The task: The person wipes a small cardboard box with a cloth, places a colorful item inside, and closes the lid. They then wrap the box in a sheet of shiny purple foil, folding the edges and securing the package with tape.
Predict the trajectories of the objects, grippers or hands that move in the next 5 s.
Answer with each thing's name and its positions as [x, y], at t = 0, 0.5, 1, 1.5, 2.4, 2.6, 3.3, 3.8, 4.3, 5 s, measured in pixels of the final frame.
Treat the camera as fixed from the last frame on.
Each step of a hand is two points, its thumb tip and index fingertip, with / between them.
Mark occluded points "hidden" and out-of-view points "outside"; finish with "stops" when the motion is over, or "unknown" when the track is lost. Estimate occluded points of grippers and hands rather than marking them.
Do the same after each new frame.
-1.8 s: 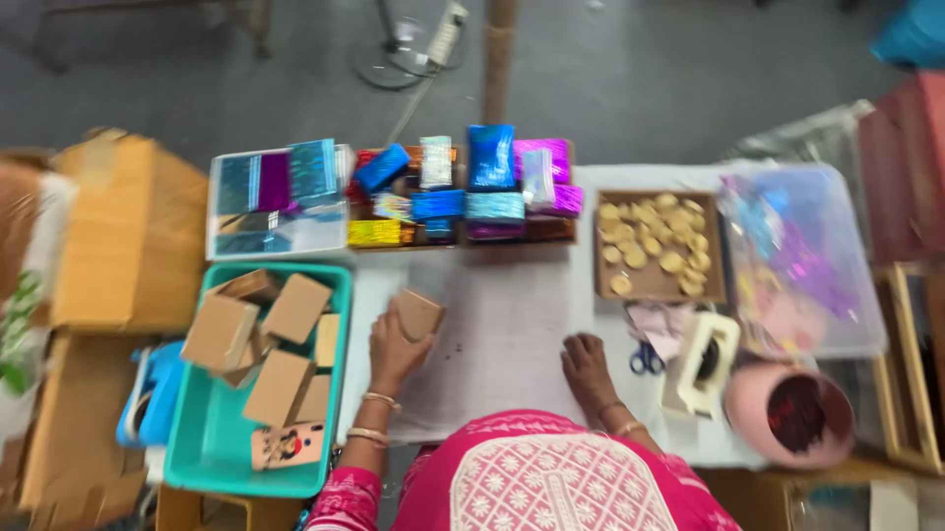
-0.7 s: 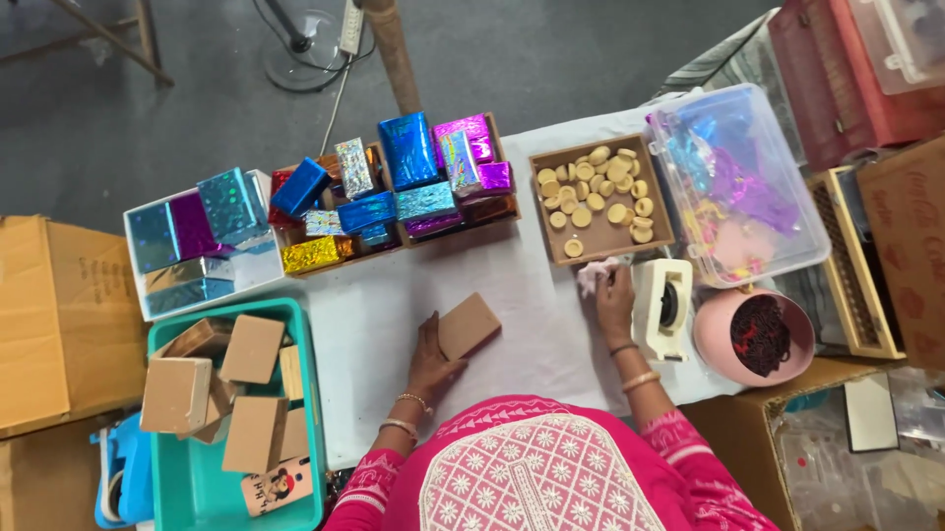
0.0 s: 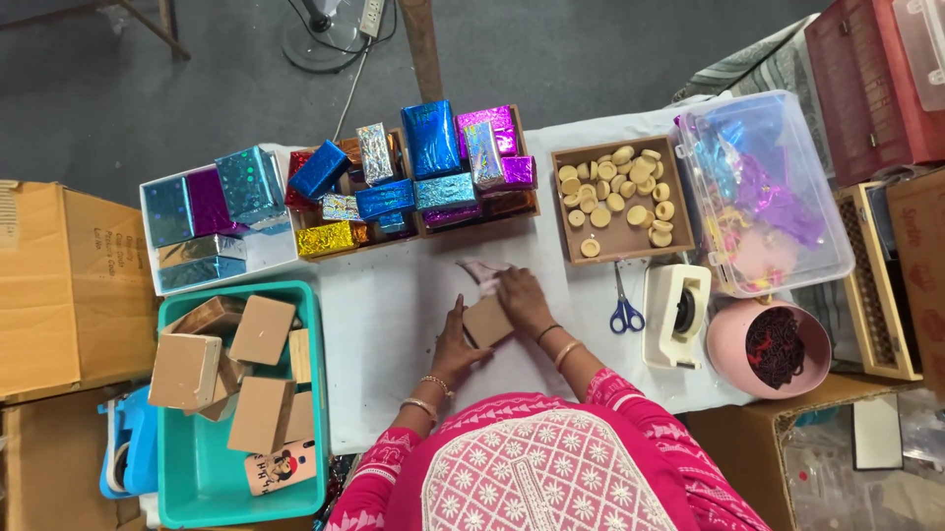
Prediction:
small brown hinged box: [487, 320] [484, 324] [496, 315] [513, 304] [497, 316] [500, 327] [517, 309] [518, 316] [512, 327] [526, 322]
pale pink cloth: [484, 274] [489, 271] [529, 292] [530, 329] [497, 271] [510, 290] [507, 346] [536, 341] [526, 319] [560, 300]
left hand: [493, 352]/[459, 291] [496, 350]/[455, 291] [495, 349]/[471, 301] [502, 322]/[496, 311] [489, 303]/[496, 297] [483, 305]/[499, 313] [482, 308]/[514, 321] [488, 312]/[509, 320] [501, 318]/[507, 320] [509, 336]/[509, 312]
right hand: [495, 290]/[494, 278] [487, 297]/[485, 282] [522, 315]/[525, 302] [520, 327]/[520, 312] [502, 279]/[499, 259] [517, 303]/[510, 282] [503, 356]/[483, 336] [527, 380]/[506, 365] [537, 323]/[527, 298] [547, 316]/[542, 288]

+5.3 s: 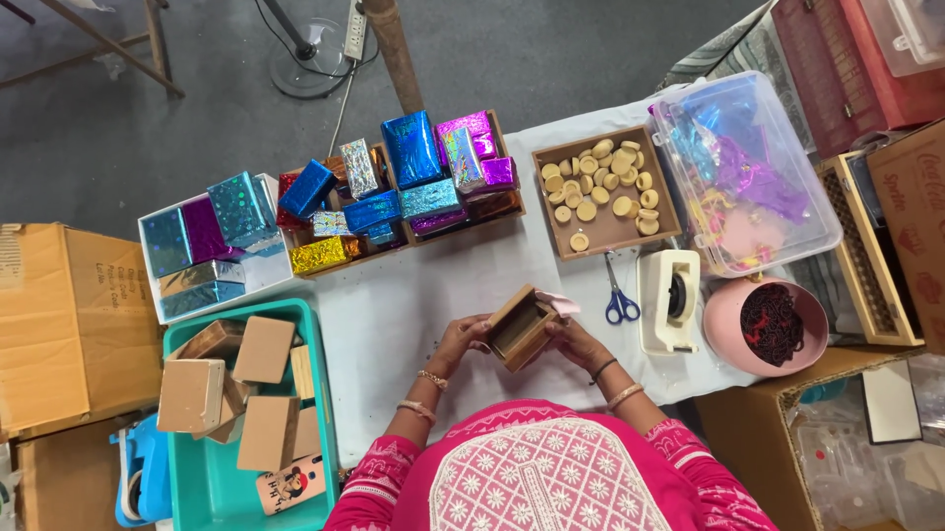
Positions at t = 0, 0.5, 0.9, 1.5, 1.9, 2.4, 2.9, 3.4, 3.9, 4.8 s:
small brown hinged box: [521, 327] [511, 316] [500, 303] [503, 312] [509, 310] [506, 308] [511, 307] [503, 323] [505, 324] [511, 328]
pale pink cloth: [560, 305] [572, 311] [515, 316] [552, 295] [487, 349] [497, 331] [502, 340] [517, 281] [521, 279] [500, 273]
left hand: [486, 323]/[495, 318] [464, 311]/[484, 311] [479, 313]/[490, 308] [471, 309]/[479, 303] [471, 314]/[480, 305] [482, 317]/[482, 303] [488, 322]/[487, 306] [483, 317]/[487, 308] [475, 316]/[485, 310] [490, 332]/[490, 315]
right hand: [549, 324]/[539, 305] [558, 308]/[554, 297] [512, 331]/[503, 302] [549, 304]/[568, 282] [494, 351]/[486, 331] [509, 348]/[498, 317] [504, 350]/[499, 333] [519, 289]/[508, 288] [536, 287]/[530, 277] [513, 280]/[499, 268]

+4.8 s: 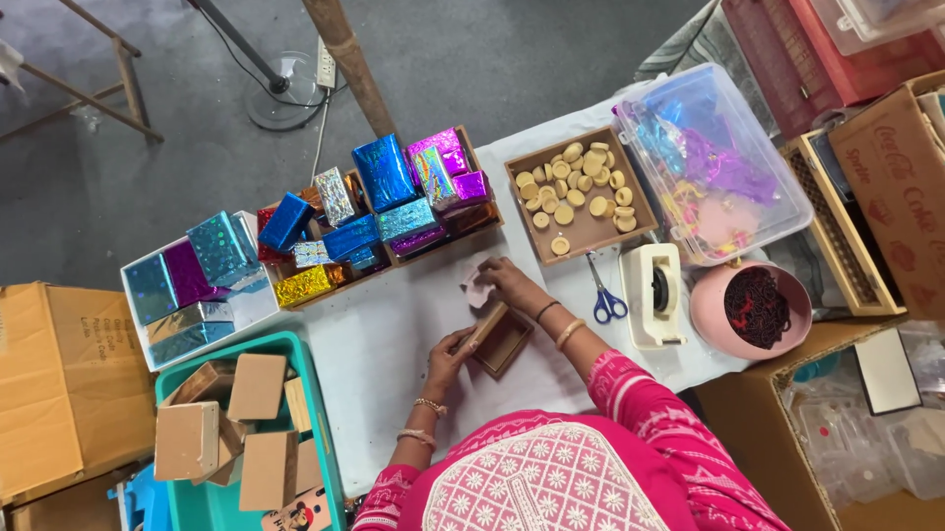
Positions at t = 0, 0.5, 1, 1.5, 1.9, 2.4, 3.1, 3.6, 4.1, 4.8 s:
small brown hinged box: [496, 339] [493, 330] [488, 327] [488, 325] [491, 320] [485, 311] stops
pale pink cloth: [478, 286] [573, 293] [578, 288] [612, 262] [604, 271] [613, 293] stops
left hand: [476, 345]/[474, 328] [461, 326]/[464, 318] [458, 326]/[437, 323] [486, 349]/[460, 324] [484, 347]/[458, 321] [490, 387]/[469, 350] [476, 393]/[454, 355] [411, 418]/[378, 395] [408, 412]/[409, 401] [584, 297]/[594, 286]
right hand: [492, 291]/[477, 281] [588, 305]/[582, 287] [591, 304]/[583, 284] [611, 284]/[613, 255] [591, 301]/[592, 268] [562, 357]/[557, 344] [562, 369]/[555, 350] [562, 370]/[556, 348] [615, 373]/[610, 363] [689, 277]/[707, 245]

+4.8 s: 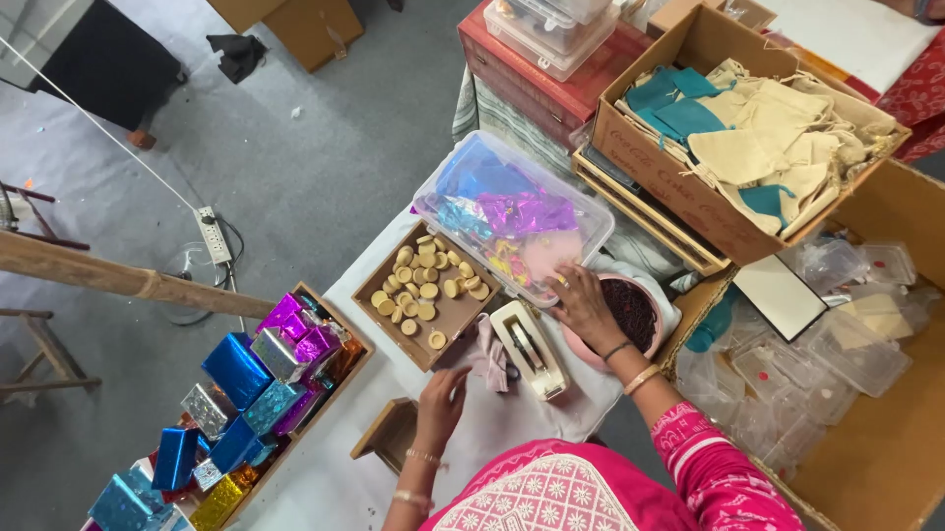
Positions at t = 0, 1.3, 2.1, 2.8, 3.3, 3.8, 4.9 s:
yellow and pink fabric pouch: hidden [521, 258] [521, 256] [528, 269] [516, 263] [539, 284] [461, 353]
clear plastic container lid: [514, 212] [516, 186] [518, 187] [514, 183] [512, 184] [510, 186] [495, 228]
left hand: [462, 380]/[465, 367] [523, 274]/[503, 230] [517, 275]/[518, 259] [534, 285]/[524, 287] [551, 282]/[550, 278] [554, 299]/[542, 269] [426, 338]/[446, 328]
right hand: [551, 311]/[547, 279] [591, 248]/[609, 240] [590, 251]/[606, 238] [586, 248]/[604, 237] [585, 249]/[604, 239] [584, 249]/[601, 241] [485, 380]/[471, 348]

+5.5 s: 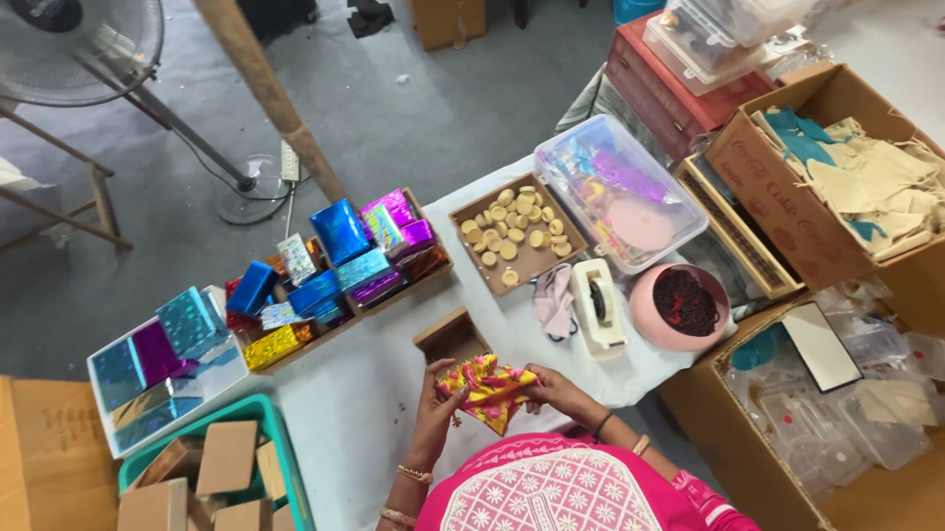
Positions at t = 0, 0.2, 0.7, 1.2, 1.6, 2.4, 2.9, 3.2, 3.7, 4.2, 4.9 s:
yellow and pink fabric pouch: [487, 388] [474, 391] [471, 373] [461, 387] [465, 390] [475, 392] [471, 390] [472, 389] [476, 388] [514, 380] [514, 377]
left hand: [465, 388]/[452, 363] [448, 395]/[445, 376] [437, 379]/[433, 363] [454, 390]/[459, 376] [453, 379]/[459, 383] [467, 379]/[462, 378] [431, 385]/[429, 373] [446, 387]/[460, 374] [472, 408]/[470, 381] [384, 461]/[384, 454] [327, 529]/outside
right hand: [520, 388]/[518, 386] [511, 382]/[505, 387] [508, 374]/[498, 359] [478, 387]/[481, 378] [483, 386]/[487, 381] [479, 425]/[465, 394] [476, 385]/[477, 385] [476, 380]/[475, 399] [475, 422]/[480, 410] [516, 404]/[519, 395] [515, 403]/[529, 388]

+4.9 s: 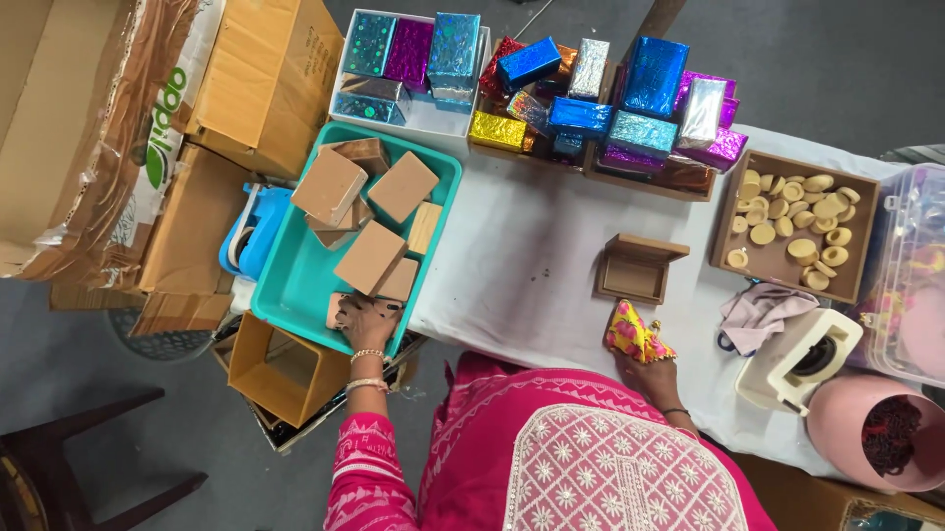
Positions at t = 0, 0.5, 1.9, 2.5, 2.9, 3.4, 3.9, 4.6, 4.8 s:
yellow and pink fabric pouch: [635, 333] [645, 340] [652, 318] [635, 306] [642, 311] [641, 302] [637, 313] stops
phone in pink cartoon case: [363, 314] [365, 316] [391, 321] stops
left hand: [406, 312]/[350, 294] [402, 325]/[374, 306] [603, 306]/[617, 300] [628, 326]/[649, 275] [624, 314]/[632, 308] [619, 289]/[622, 272] [630, 315]/[635, 311] [626, 326]/[638, 313] [628, 327]/[640, 315]
right hand: [619, 354]/[637, 353] [628, 358]/[644, 359] [661, 330]/[663, 316] [631, 325]/[635, 313] [653, 330]/[678, 289] [676, 310]/[661, 302] [664, 309]/[671, 298] [622, 331]/[629, 308] [628, 326]/[632, 306]

